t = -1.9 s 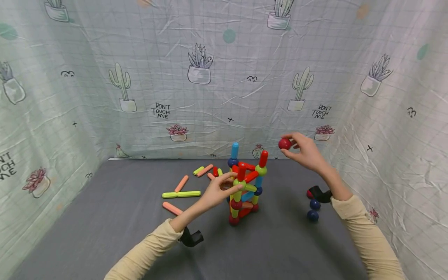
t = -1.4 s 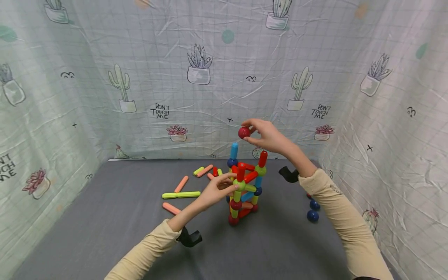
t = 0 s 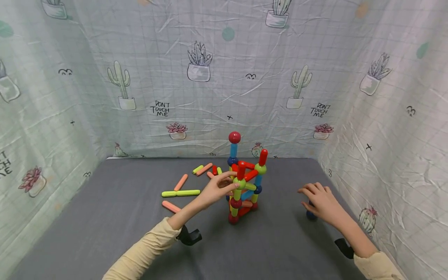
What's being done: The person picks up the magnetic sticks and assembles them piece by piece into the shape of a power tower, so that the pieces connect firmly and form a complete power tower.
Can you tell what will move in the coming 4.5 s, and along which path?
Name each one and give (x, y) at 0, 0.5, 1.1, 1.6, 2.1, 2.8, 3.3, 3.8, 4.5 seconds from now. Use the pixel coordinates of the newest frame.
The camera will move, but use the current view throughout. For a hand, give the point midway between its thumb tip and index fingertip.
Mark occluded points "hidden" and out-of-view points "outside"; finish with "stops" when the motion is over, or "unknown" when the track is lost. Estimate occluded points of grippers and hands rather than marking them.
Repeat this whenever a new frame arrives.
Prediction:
dark blue magnetic ball: (311, 215) hidden hidden (274, 165) (245, 157) stops
red magnetic ball: (310, 192) (310, 192) (310, 192) (310, 192) (310, 192) (310, 192) (310, 192) (309, 191) (305, 179)
right hand: (297, 198) (307, 219) (306, 213) (272, 167) (243, 160) (280, 165) (303, 181) (307, 188) (301, 181)

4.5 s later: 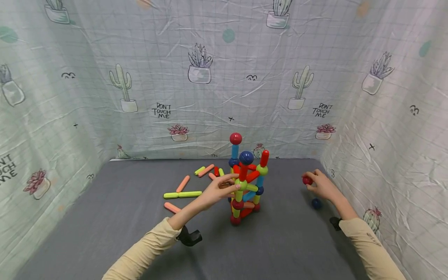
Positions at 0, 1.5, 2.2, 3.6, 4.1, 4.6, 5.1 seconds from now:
red magnetic ball: (307, 180) (268, 151) (264, 151) stops
long lime green stick: (190, 194) (190, 194) (193, 195) (213, 168) (235, 164) stops
left hand: (238, 181) (228, 182) (193, 192) (213, 170) (235, 165) (229, 147) (229, 147)
right hand: (304, 182) (267, 156) (265, 161) stops

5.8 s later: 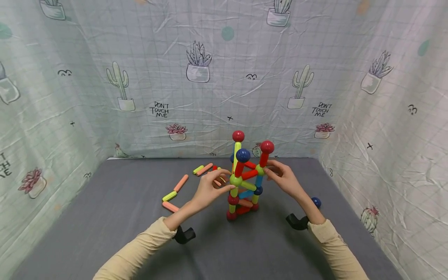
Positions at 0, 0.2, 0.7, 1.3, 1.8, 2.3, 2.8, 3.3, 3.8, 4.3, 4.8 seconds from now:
magnetic stick tower: (244, 187) (243, 182) (241, 180) (242, 181) (242, 181) (242, 181) (242, 181) (242, 181) (242, 181) (242, 179) (245, 178)
long salmon orange stick: (217, 182) (217, 182) (217, 182) (217, 182) (210, 175) (229, 168) (243, 165) (245, 160) (246, 162) (236, 157) (236, 157)
left hand: (231, 181) (226, 174) (219, 168) (219, 181) (210, 167) (227, 166) (241, 162) (244, 157) (241, 163) (254, 177) (250, 176)
right hand: (262, 167) (262, 169) (260, 169) (262, 165) (262, 166) (261, 166) (261, 166) (261, 167) (261, 167) (258, 150) (259, 153)

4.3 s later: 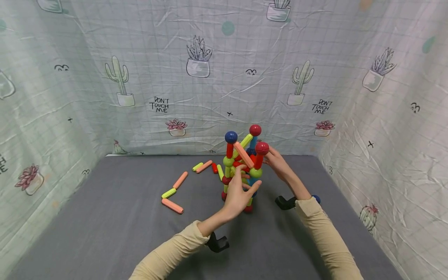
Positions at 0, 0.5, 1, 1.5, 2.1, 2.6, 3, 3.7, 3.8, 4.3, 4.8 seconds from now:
long salmon orange stick: (172, 205) (172, 205) (172, 205) (172, 205) (175, 208) (178, 207) (196, 187) (246, 165) (247, 163) (244, 161) (241, 157)
left hand: (253, 173) (250, 172) (221, 169) (210, 182) (178, 203) (178, 210) (196, 191) (250, 174) (251, 174) (243, 159) (245, 163)
right hand: (258, 146) (259, 150) (258, 167) stops

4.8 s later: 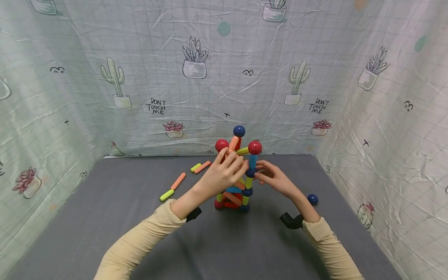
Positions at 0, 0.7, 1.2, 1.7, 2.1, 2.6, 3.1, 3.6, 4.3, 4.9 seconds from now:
short lime green stick: (195, 167) (195, 167) hidden hidden hidden (201, 152) (217, 140) (237, 145) (242, 145) (232, 137)
left hand: (241, 164) (193, 163) (199, 170) (190, 175) (188, 176) (199, 154) (216, 140) (237, 147) (243, 143) (216, 162)
right hand: (253, 170) (252, 171) (253, 171) (253, 171) (253, 171) (259, 162) (263, 154) (262, 150) (260, 148) (252, 146)

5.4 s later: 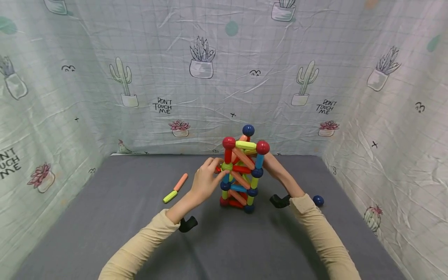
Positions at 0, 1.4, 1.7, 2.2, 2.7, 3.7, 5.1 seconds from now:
short red stick: (218, 169) (218, 169) (217, 168) (216, 174) (214, 171) (210, 162) (253, 148)
left hand: (225, 168) (217, 167) (217, 172) (212, 174) (213, 174) (210, 165) (252, 149)

